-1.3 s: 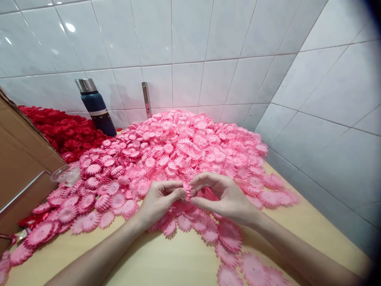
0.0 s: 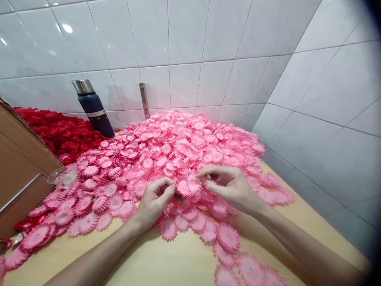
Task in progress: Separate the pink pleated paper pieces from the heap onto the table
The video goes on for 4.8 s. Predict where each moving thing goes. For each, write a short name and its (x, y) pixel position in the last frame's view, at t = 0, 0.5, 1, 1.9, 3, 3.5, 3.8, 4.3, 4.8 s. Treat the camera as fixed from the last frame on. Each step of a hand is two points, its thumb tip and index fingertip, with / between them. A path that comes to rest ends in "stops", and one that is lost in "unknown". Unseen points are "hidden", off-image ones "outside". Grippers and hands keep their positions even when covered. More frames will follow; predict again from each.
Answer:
stack of pink pleated paper pieces: (183, 188) (186, 196) (185, 201) (197, 174) (193, 174) (196, 174) (198, 174) (187, 167) (199, 172)
left hand: (178, 185)/(179, 195) (184, 193)/(186, 205) (172, 194)/(169, 205) (202, 179)/(193, 182) (190, 177)/(182, 186) (201, 179)/(190, 187) (200, 176)/(193, 188) (186, 175)/(175, 181) (201, 177)/(195, 179)
right hand: (203, 182)/(197, 181) (195, 186)/(202, 186) (229, 149)/(235, 148) (201, 173)/(197, 169) (206, 169)/(207, 166) (198, 178)/(197, 177) (200, 175)/(200, 179) (221, 151)/(221, 154) (201, 171)/(199, 177)

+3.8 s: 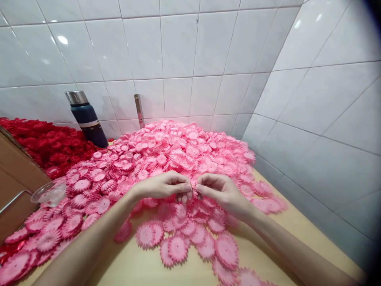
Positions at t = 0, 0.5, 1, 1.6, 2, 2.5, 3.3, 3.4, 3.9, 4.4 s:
stack of pink pleated paper pieces: (194, 187) (183, 179) (195, 185) (194, 185) (193, 186) (193, 186) (186, 177) (184, 177) (195, 185) (189, 180)
pink pleated paper piece: hidden hidden hidden hidden hidden hidden (206, 173) (212, 168) hidden hidden
left hand: (196, 189)/(189, 202) (183, 188)/(171, 194) (197, 190)/(192, 191) (196, 193)/(192, 194) (195, 190)/(190, 194) (194, 188)/(193, 192) (179, 179)/(175, 183) (177, 180)/(173, 184) (200, 191)/(193, 194) (185, 180)/(181, 186)
right hand: (196, 188)/(197, 192) (216, 163)/(216, 165) (197, 184)/(195, 189) (194, 193)/(194, 188) (195, 189)/(189, 191) (196, 186)/(194, 189) (210, 169)/(213, 175) (216, 165)/(218, 172) (196, 186)/(194, 190) (204, 174)/(204, 181)

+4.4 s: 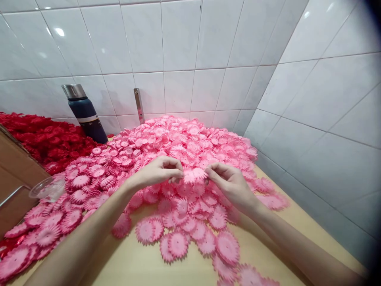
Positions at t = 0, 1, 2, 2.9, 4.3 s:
stack of pink pleated paper pieces: (189, 176) (195, 180) (195, 186) (192, 181) hidden
left hand: (186, 176)/(182, 183) (199, 191)/(193, 192) (196, 193)/(189, 194) (189, 190)/(183, 194) (187, 165)/(186, 154)
right hand: (205, 170)/(205, 177) (198, 179)/(194, 186) (196, 187)/(197, 191) (197, 182)/(201, 187) (191, 267)/(184, 251)

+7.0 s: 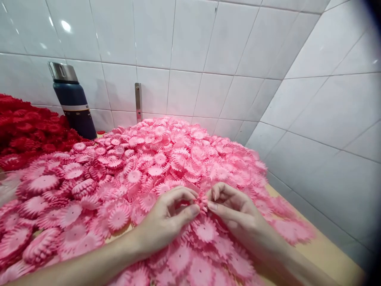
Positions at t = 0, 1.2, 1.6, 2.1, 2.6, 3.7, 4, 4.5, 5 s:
stack of pink pleated paper pieces: (202, 203) (197, 193) (192, 191) (204, 205) (198, 197) (192, 194) (199, 195) (198, 200) (198, 205)
left hand: (203, 206)/(200, 210) (196, 198)/(194, 203) (193, 196)/(191, 202) (209, 213)/(202, 216) (198, 201)/(199, 201) (194, 196)/(192, 193) (198, 200)/(204, 193) (194, 200)/(195, 194) (197, 209)/(203, 214)
right hand: (208, 201)/(213, 201) (208, 197)/(214, 210) (207, 189)/(216, 199) (205, 214)/(214, 212) (202, 205)/(208, 205) unknown

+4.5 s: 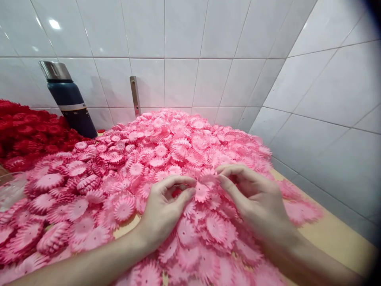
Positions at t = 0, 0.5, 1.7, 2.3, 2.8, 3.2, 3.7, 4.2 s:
stack of pink pleated paper pieces: (201, 188) (201, 193) (202, 189) (206, 194) (195, 188) (202, 191) (208, 187) (202, 192)
left hand: (197, 189)/(197, 183) (200, 197)/(206, 202) (202, 195)/(204, 201) (205, 196)/(206, 200) (197, 189)/(197, 195) (201, 192)/(206, 192) (205, 200)/(216, 194) (204, 197)/(201, 194)
right hand: (217, 179)/(217, 181) (216, 179)/(224, 180) (210, 196)/(204, 194) (208, 204)/(223, 196) (242, 155)/(258, 163) (204, 206)/(204, 185) (207, 194)/(208, 183) (233, 161)/(232, 161)

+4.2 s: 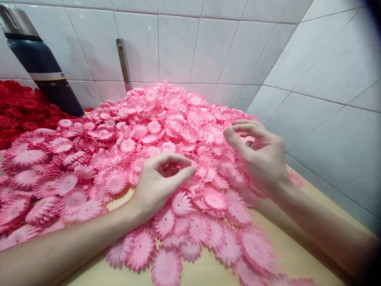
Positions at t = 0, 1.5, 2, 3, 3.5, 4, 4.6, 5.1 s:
stack of pink pleated paper pieces: (194, 165) (193, 167) (189, 167) (188, 164) (187, 165) (187, 161) (190, 164) (185, 160)
left hand: (196, 170)/(194, 167) (198, 169)/(194, 160) (194, 158)/(180, 178) (197, 163)/(193, 172) (195, 162)/(180, 183) (198, 166)/(191, 175) (198, 164)/(185, 182) (195, 163)/(186, 177)
right hand: (227, 134)/(226, 135) (231, 128)/(240, 118) (192, 174)/(189, 166) (242, 121)/(240, 123) (190, 174)/(187, 171) unknown

